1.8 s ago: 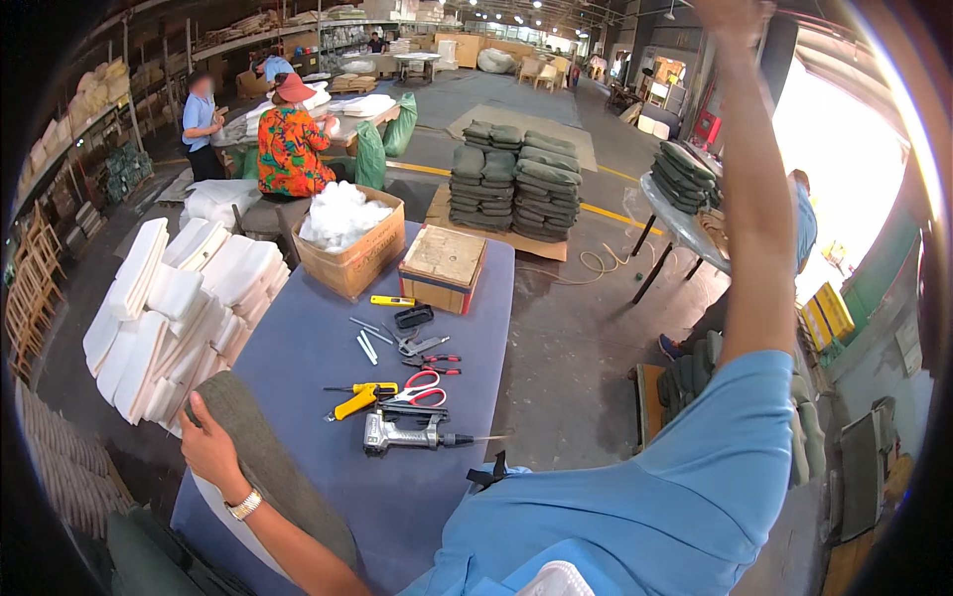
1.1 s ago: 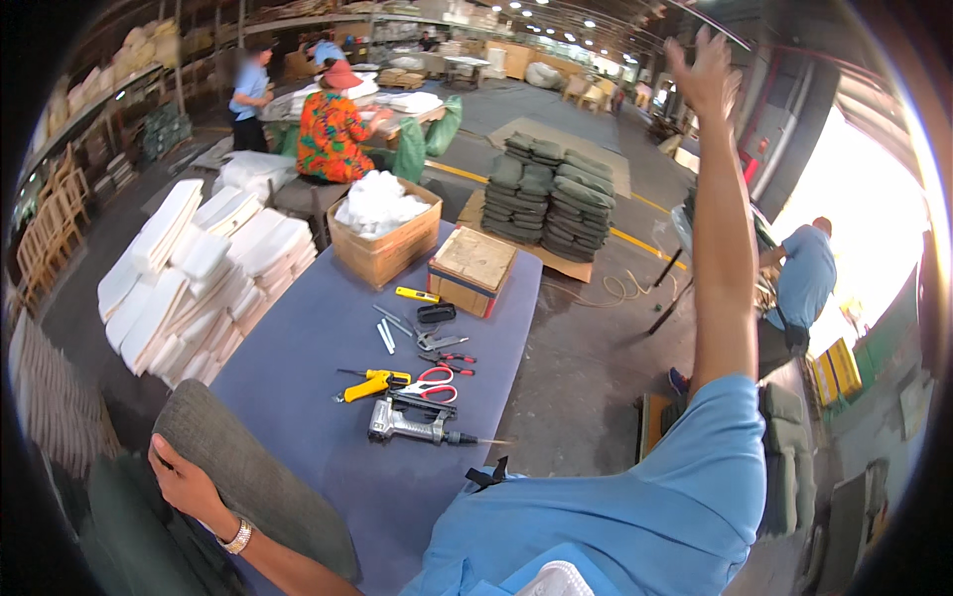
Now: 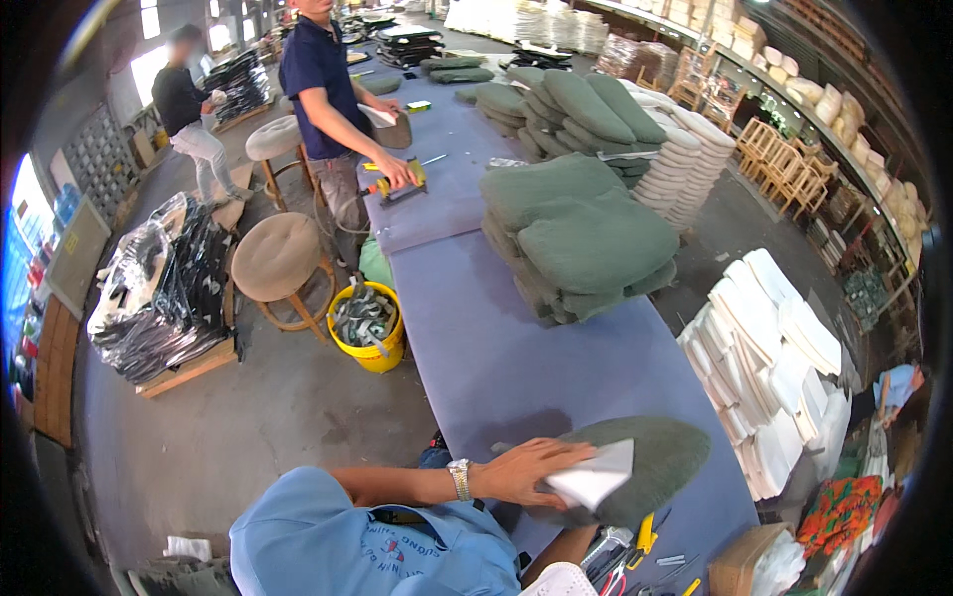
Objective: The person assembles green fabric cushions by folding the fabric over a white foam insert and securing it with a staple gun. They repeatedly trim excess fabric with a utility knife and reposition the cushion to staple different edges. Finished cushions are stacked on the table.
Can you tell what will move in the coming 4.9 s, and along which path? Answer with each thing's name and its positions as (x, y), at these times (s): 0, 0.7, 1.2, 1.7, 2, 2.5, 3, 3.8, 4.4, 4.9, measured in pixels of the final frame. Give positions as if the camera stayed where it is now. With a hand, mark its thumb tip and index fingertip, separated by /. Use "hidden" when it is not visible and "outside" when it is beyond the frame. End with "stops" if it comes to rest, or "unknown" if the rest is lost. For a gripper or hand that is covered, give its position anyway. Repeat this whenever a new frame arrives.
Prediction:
green fabric cushion with white foam insert: (618, 469) (579, 482) (597, 442) (600, 437) (596, 434) (592, 437) (574, 514) (621, 406) (633, 403) (646, 387)
left hand: (561, 511)/(591, 450) (579, 456)/(577, 450) (591, 388)/(574, 404) (598, 390)/(573, 398) (588, 378)/(566, 386) (640, 386)/(636, 364) (668, 495)/(651, 495) (662, 385)/(679, 380) (675, 374)/(675, 385) (694, 357)/(685, 376)
right hand: (615, 440)/(612, 427) (678, 501)/(681, 473) (678, 415)/(669, 416) (658, 399)/(653, 410) (662, 379)/(659, 394) (664, 402)/(659, 405) (665, 483)/(658, 485) (677, 391)/(657, 394) (670, 380)/(660, 390) (667, 373)/(661, 386)

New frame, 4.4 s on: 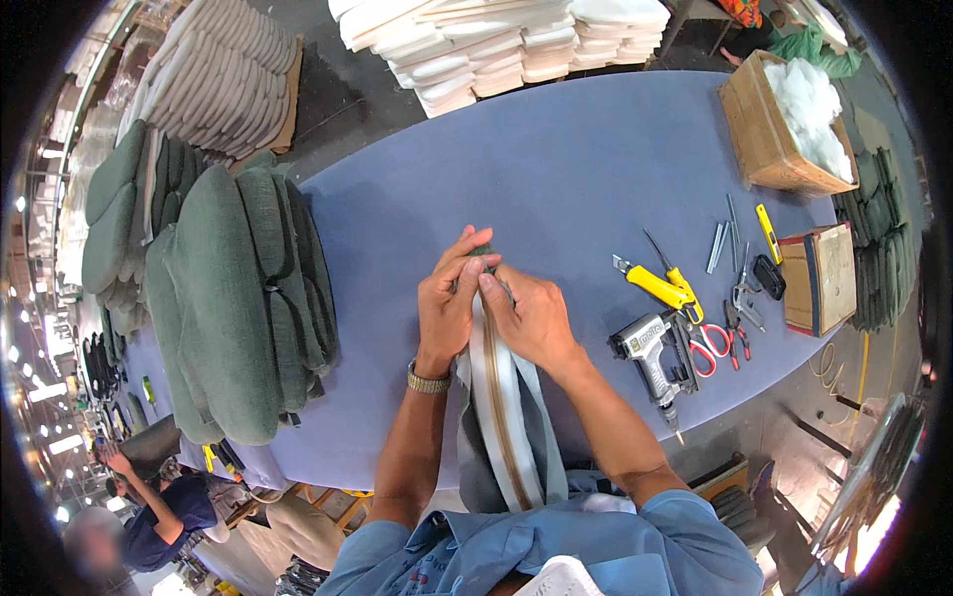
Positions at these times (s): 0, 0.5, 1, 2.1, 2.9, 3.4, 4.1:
green fabric cushion with white foam insert: (499, 387) (480, 352) (482, 380) (481, 418) (451, 463) (398, 443) (438, 426)
left hand: (475, 260)/(494, 254) (454, 194)/(484, 209) (462, 256)/(487, 268) (403, 259)/(389, 213) (487, 502)/(435, 486) (438, 481)/(406, 458) (476, 463)/(442, 432)
right hand: (483, 280)/(495, 290) (467, 273)/(487, 286) (479, 306)/(508, 307) (437, 271)/(462, 305) (462, 504)/(495, 497) (408, 496)/(431, 492) (430, 453)/(464, 432)

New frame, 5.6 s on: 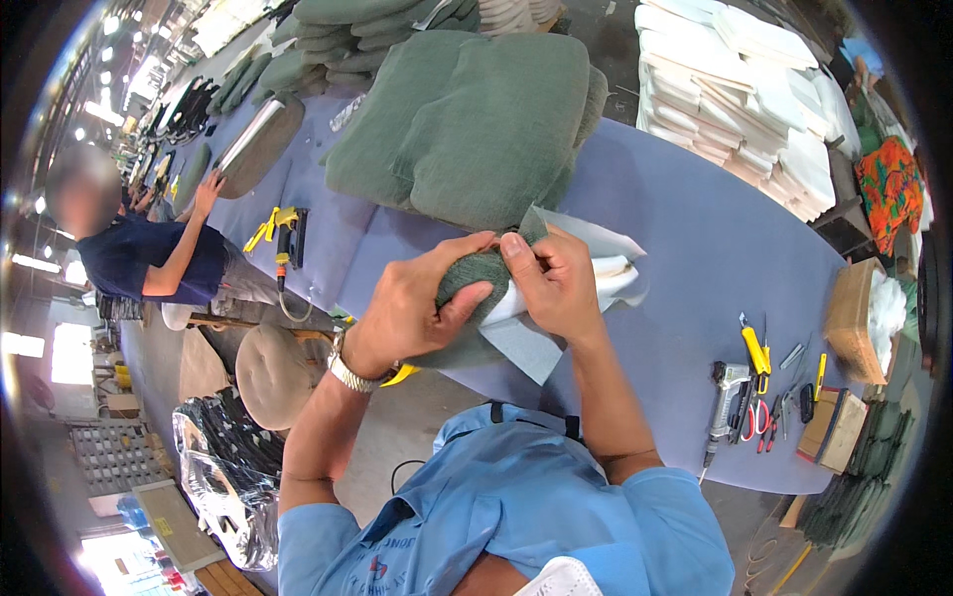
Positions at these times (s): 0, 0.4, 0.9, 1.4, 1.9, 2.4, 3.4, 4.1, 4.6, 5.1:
green fabric cushion with white foam insert: (521, 298) (540, 302) (560, 296) (590, 340) (681, 362) (665, 288) (722, 227) (763, 289) (744, 225) (654, 139)
left hand: (490, 289)/(482, 241) (453, 296)/(450, 221) (477, 228)/(486, 168) (573, 253)/(569, 272) (766, 199)/(728, 266) (732, 195)/(728, 206) (744, 193)/(752, 188) (780, 249)/(785, 244) (753, 190)/(756, 194) (660, 125)/(664, 124)
right hand: (499, 244)/(523, 276) (480, 280)/(499, 303) (511, 260)/(518, 277) (576, 375)/(589, 368) (699, 321)/(687, 330) (735, 226)/(714, 233) (747, 202)/(735, 205) (783, 256)/(775, 257) (756, 198)/(757, 198) (669, 121)/(667, 122)

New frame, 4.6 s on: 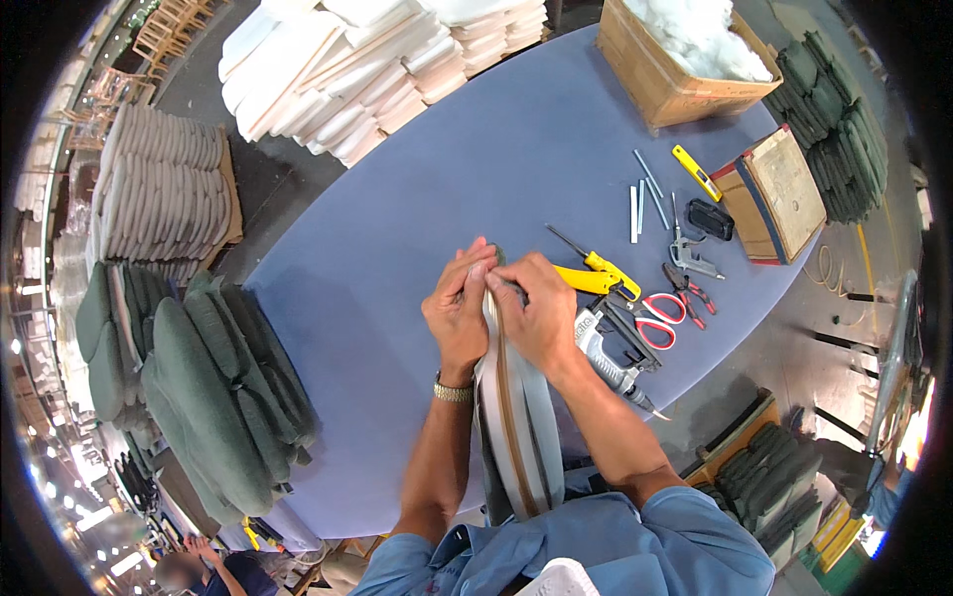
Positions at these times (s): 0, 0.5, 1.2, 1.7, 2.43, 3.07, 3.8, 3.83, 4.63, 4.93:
green fabric cushion with white foam insert: (509, 390) (321, 328) (315, 332) (380, 233) (406, 178) (318, 218) (291, 246) (289, 247) (359, 244) (370, 385)
silver pneumatic staple gun: (608, 349) (608, 349) (608, 349) (608, 349) (487, 179) (340, 193) (299, 219) (298, 221) (352, 181) (324, 293)
left hand: (477, 265)/(492, 257) (313, 279)/(315, 270) (301, 220)/(324, 205) (370, 177)/(385, 176) (395, 134)/(403, 126) (328, 199)/(326, 178) (298, 224)/(298, 203) (296, 225)/(296, 205) (351, 198)/(348, 164) (323, 306)/(312, 263)
right hand: (495, 281)/(498, 273) (312, 261)/(320, 246) (304, 270)/(324, 245) (377, 212)/(391, 187) (489, 207)/(492, 161) (333, 198)/(336, 181) (293, 230)/(294, 210) (292, 232)/(292, 211) (368, 202)/(352, 177) (353, 322)/(328, 285)

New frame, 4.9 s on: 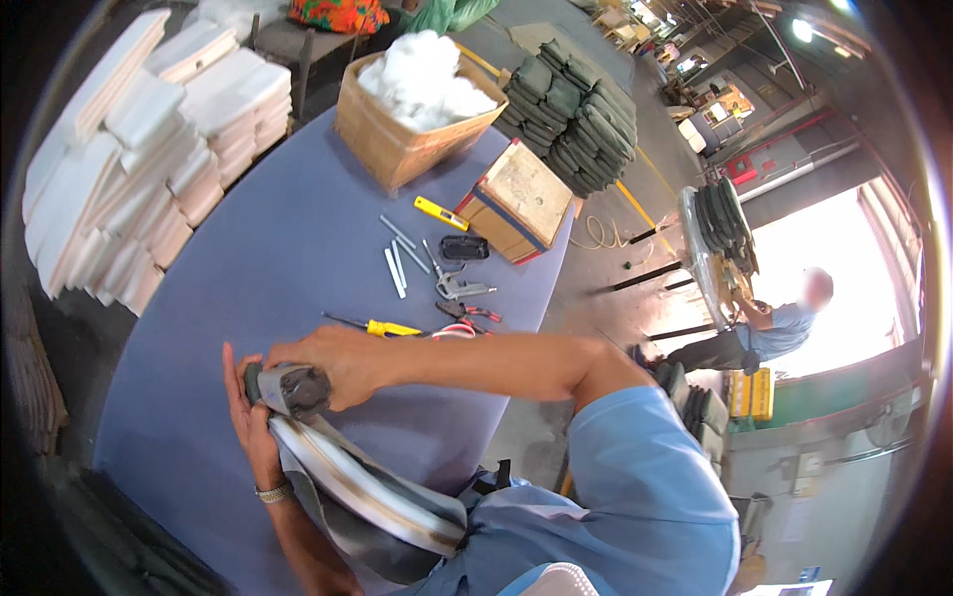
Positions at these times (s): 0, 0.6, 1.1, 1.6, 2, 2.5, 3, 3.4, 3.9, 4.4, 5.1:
green fabric cushion with white foam insert: (357, 480) outside outside outside outside outside outside outside outside outside outside
silver pneumatic staple gun: (290, 387) (636, 552) (657, 556) stops
left hand: (265, 401)/(234, 346) (593, 576)/(548, 580) outside outside outside outside outside outside outside outside outside
right hand: (321, 413)/(274, 374) (617, 565)/(620, 547) outside outside outside outside (620, 595)/outside outside/(554, 586) outside outside outside/(575, 590)

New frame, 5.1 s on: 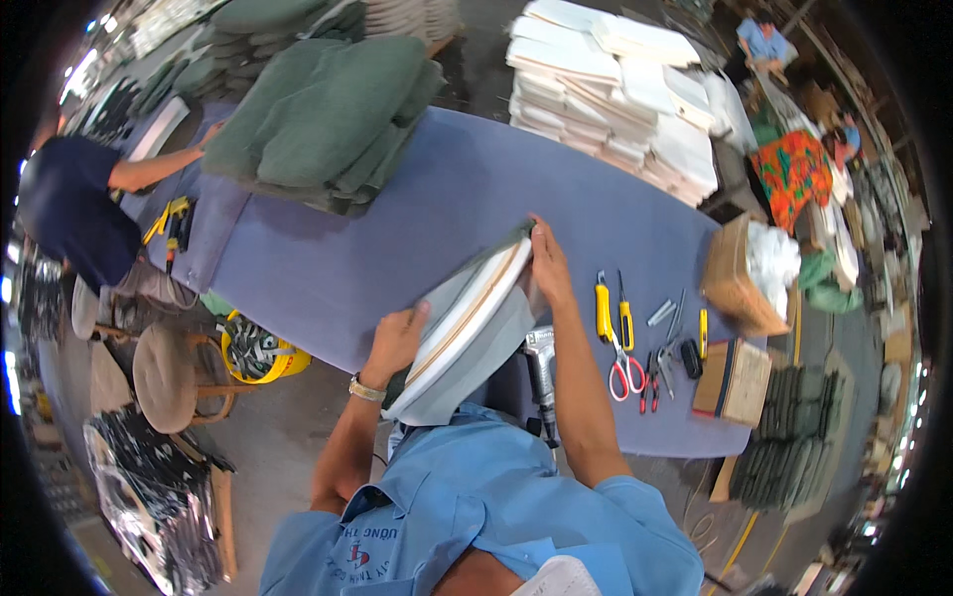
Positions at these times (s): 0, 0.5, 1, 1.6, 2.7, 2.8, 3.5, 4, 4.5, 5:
green fabric cushion with white foam insert: (465, 320) (469, 330) (504, 307) (496, 295) (498, 268) (500, 258) (500, 239) (507, 243) (511, 249) (507, 256)
silver pneumatic staple gun: (541, 365) (541, 365) (541, 365) (541, 365) hidden hidden hidden hidden hidden (566, 349)
left hand: (428, 303)/(413, 331) (435, 316)/(420, 336) (487, 277)/(475, 300) (484, 268)/(475, 289) (491, 190)/(500, 190) (491, 191)/(501, 192) (490, 182)/(505, 181) (526, 188)/(533, 172) (532, 198)/(529, 166) (533, 202)/(528, 168)
right hand: (544, 224)/(530, 222) (522, 263)/(537, 237) (551, 223)/(555, 212) (533, 195)/(536, 190) (519, 189)/(520, 190) (520, 190)/(522, 193) (529, 198)/(534, 204) (537, 205)/(540, 208) (521, 394)/(535, 383) (557, 358)/(574, 343)

